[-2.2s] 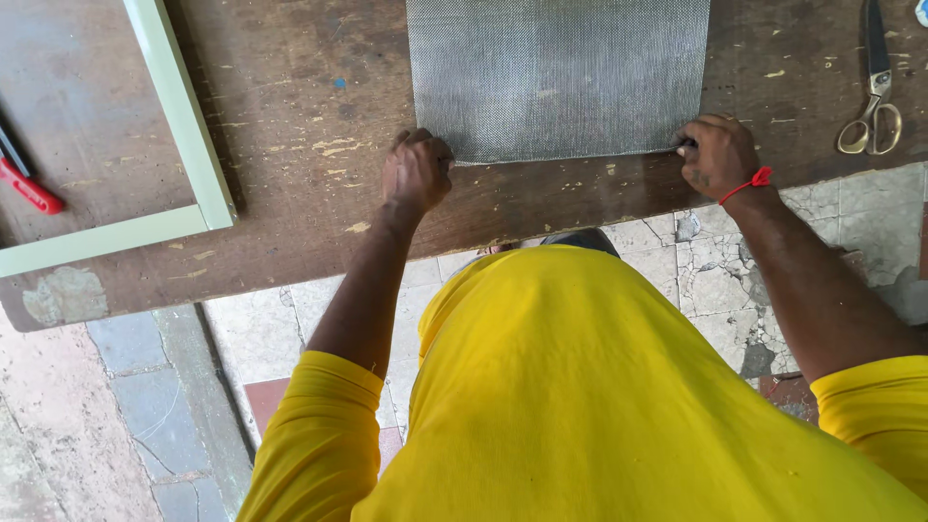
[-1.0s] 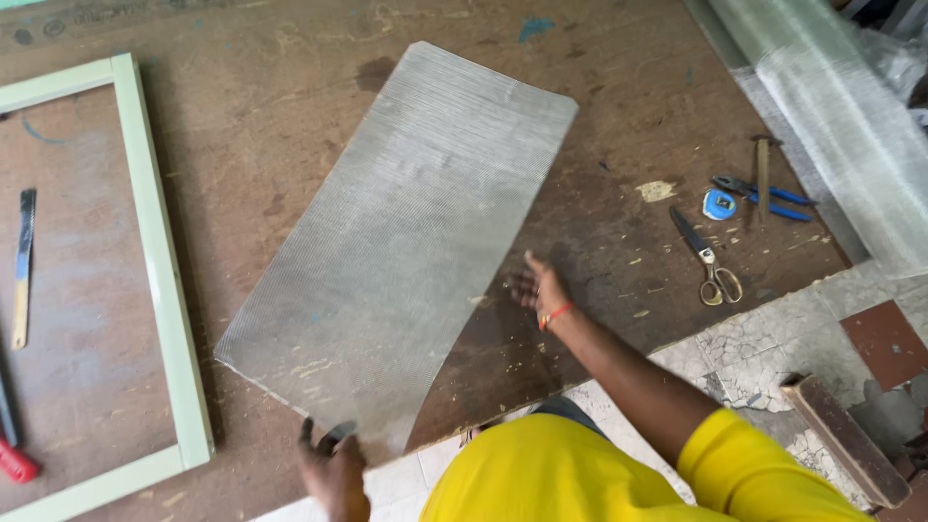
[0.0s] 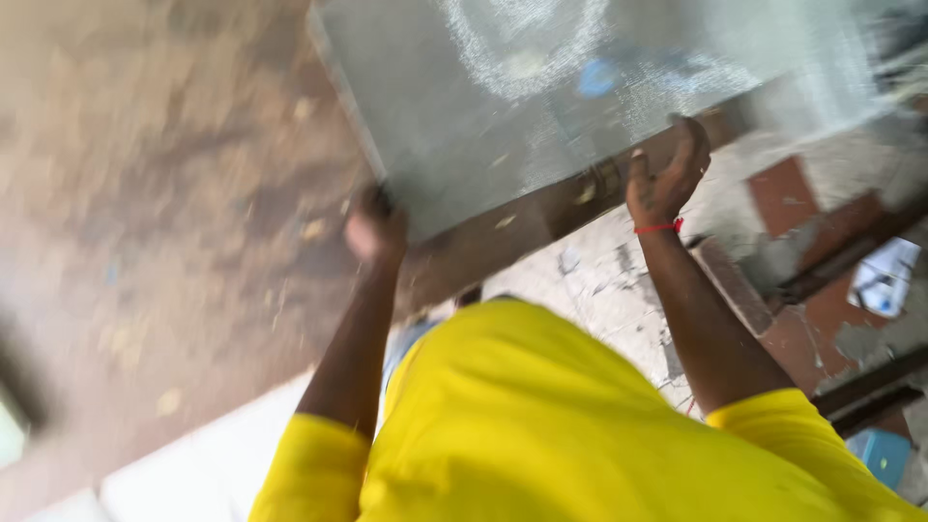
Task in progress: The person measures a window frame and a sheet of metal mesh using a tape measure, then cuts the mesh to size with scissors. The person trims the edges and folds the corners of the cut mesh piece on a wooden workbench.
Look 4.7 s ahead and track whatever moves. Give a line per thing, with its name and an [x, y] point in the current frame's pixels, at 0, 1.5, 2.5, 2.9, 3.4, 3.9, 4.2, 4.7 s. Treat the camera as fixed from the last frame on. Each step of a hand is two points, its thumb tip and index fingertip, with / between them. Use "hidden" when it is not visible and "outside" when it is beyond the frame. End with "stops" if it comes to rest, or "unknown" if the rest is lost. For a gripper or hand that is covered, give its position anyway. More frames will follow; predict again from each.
cut rectangular metal mesh sheet: [558, 80] [524, 97] [531, 94] [532, 91] [537, 86] [505, 90] [472, 103] [434, 130]
left hand: [396, 208]/[381, 187] [381, 240]/[373, 235] [381, 239]/[376, 231] [376, 246]/[376, 234] [379, 248]/[381, 237] [362, 266]/[364, 261] [331, 286]/[332, 283] [312, 285]/[312, 282]
right hand: [634, 154]/[672, 125] [404, 233]/[404, 223] [407, 224]/[408, 220] [418, 222]/[416, 221] [427, 219]/[424, 217] [414, 235]/[413, 233] [381, 259]/[381, 254] [343, 277]/[342, 271]

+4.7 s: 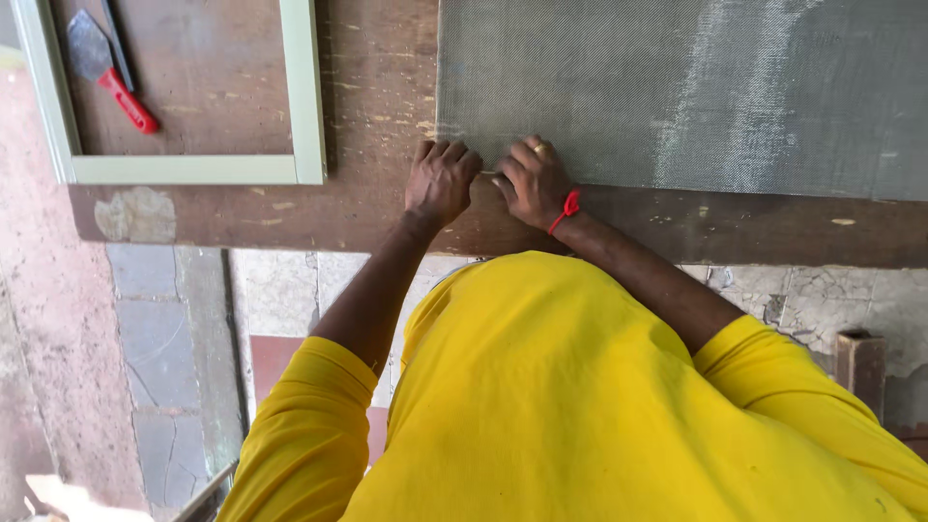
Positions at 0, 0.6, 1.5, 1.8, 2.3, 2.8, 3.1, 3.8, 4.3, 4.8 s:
cut rectangular metal mesh sheet: [689, 80] [696, 78] [707, 77] [707, 73] [689, 63] [635, 58] [629, 63] [617, 68] [612, 73] [608, 70]
left hand: [472, 172]/[474, 169] [478, 172]/[482, 169] [480, 168]/[482, 167] [478, 167]/[483, 165] [466, 167]/[469, 163] [498, 174]/[497, 165] [503, 168]/[506, 168] [504, 179]/[508, 172] stops
right hand: [501, 180]/[504, 173] [541, 167]/[543, 167] [580, 171]/[579, 166] [593, 169]/[593, 164] [604, 169]/[604, 165] [554, 171]/[554, 167] [564, 168]/[565, 167] [597, 178]/[598, 175] [611, 175]/[610, 175] [634, 184]/[631, 181]

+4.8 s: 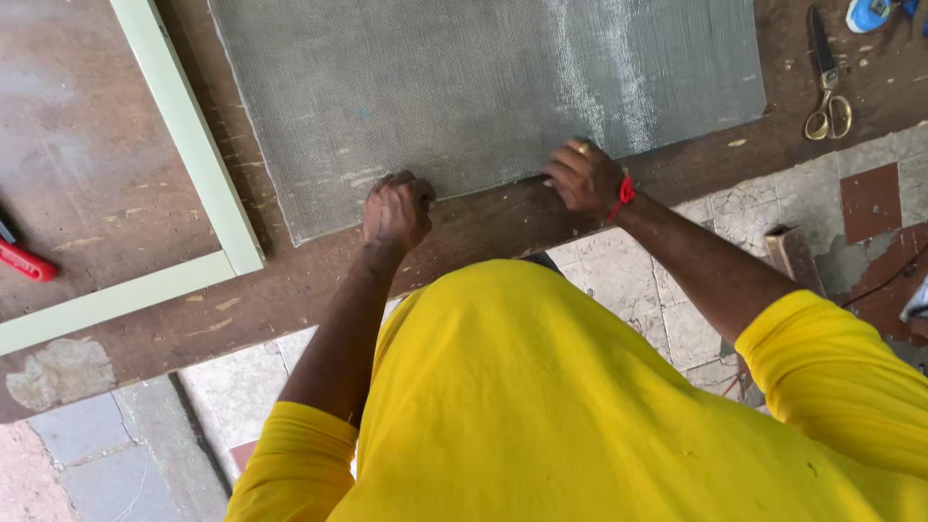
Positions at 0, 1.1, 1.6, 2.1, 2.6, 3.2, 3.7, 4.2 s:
cut rectangular metal mesh sheet: [493, 73] [446, 75] [421, 86] [416, 80] [407, 79] [407, 73] [396, 76] [378, 85]
left hand: [425, 203]/[429, 195] [396, 202]/[404, 189] [447, 181]/[448, 180] [440, 194]/[443, 183] [440, 180]/[440, 184] [437, 179]/[437, 182] [422, 181]/[422, 183] [408, 183]/[409, 179]
right hand: [550, 172]/[547, 169] [531, 164]/[529, 164] [508, 172]/[507, 168] [520, 171]/[518, 168] [544, 168]/[540, 163] [565, 169]/[565, 162] [582, 164]/[581, 163] [585, 160]/[586, 156]

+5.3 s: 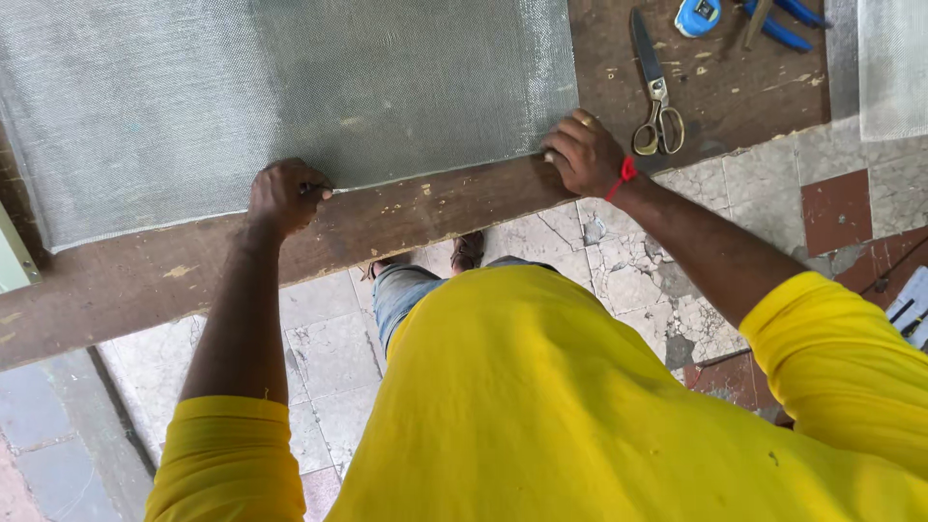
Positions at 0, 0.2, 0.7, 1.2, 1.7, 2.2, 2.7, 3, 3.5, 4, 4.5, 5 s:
cut rectangular metal mesh sheet: [283, 87] [286, 89] [283, 92] [357, 40] [425, 70] [451, 87] [446, 105] [444, 103] [456, 105] [451, 106] stops
left hand: [331, 189]/[326, 184] [328, 187]/[327, 185] [324, 183]/[324, 183] [300, 148]/[291, 128] [372, 229]/[349, 194] [338, 228]/[346, 194] [358, 220]/[350, 206] [356, 216]/[350, 215] [360, 210]/[354, 206] [351, 216]/[344, 190] [345, 219]/[346, 211] [345, 222]/[349, 215]
right hand: [555, 154]/[552, 147] [569, 144]/[565, 144] [575, 147]/[577, 141] [532, 208]/[536, 198] [434, 228]/[414, 186] [403, 220]/[394, 175] [377, 218]/[374, 202] [379, 214]/[377, 205] [379, 206]/[382, 198] [383, 210]/[386, 199] [385, 217]/[388, 206] [401, 208]/[401, 203]

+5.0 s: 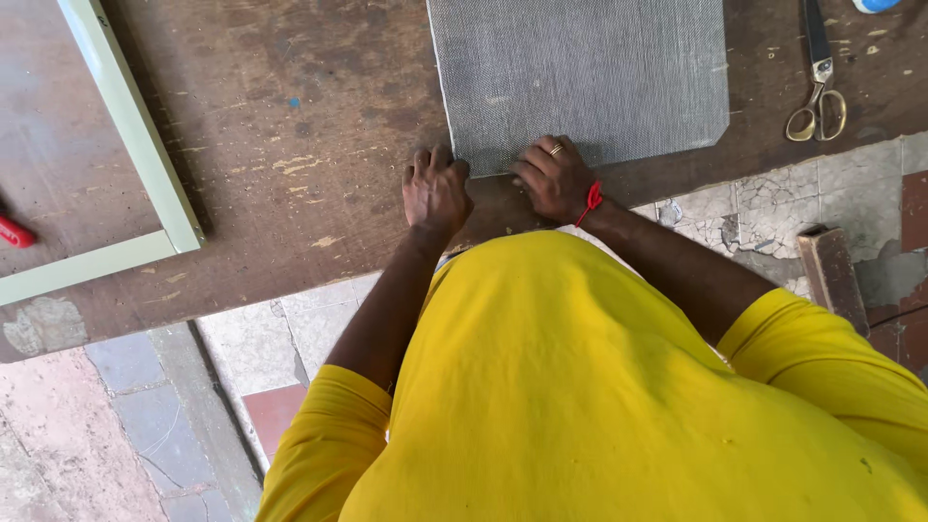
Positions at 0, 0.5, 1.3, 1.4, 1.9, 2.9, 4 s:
cut rectangular metal mesh sheet: [579, 65] [577, 67] [572, 66] [571, 65] [570, 47] [572, 38] [562, 57]
left hand: [455, 188]/[459, 181] [457, 187]/[463, 179] [456, 186]/[460, 179] [455, 187]/[460, 180] [456, 191]/[460, 180] [457, 181]/[462, 178] [438, 176]/[444, 169]
right hand: [515, 176]/[515, 171] [538, 171]/[538, 167] [569, 164]/[568, 164] [575, 161]/[571, 163] [591, 157]/[588, 159] [634, 155]/[634, 154] [665, 148]/[665, 142]

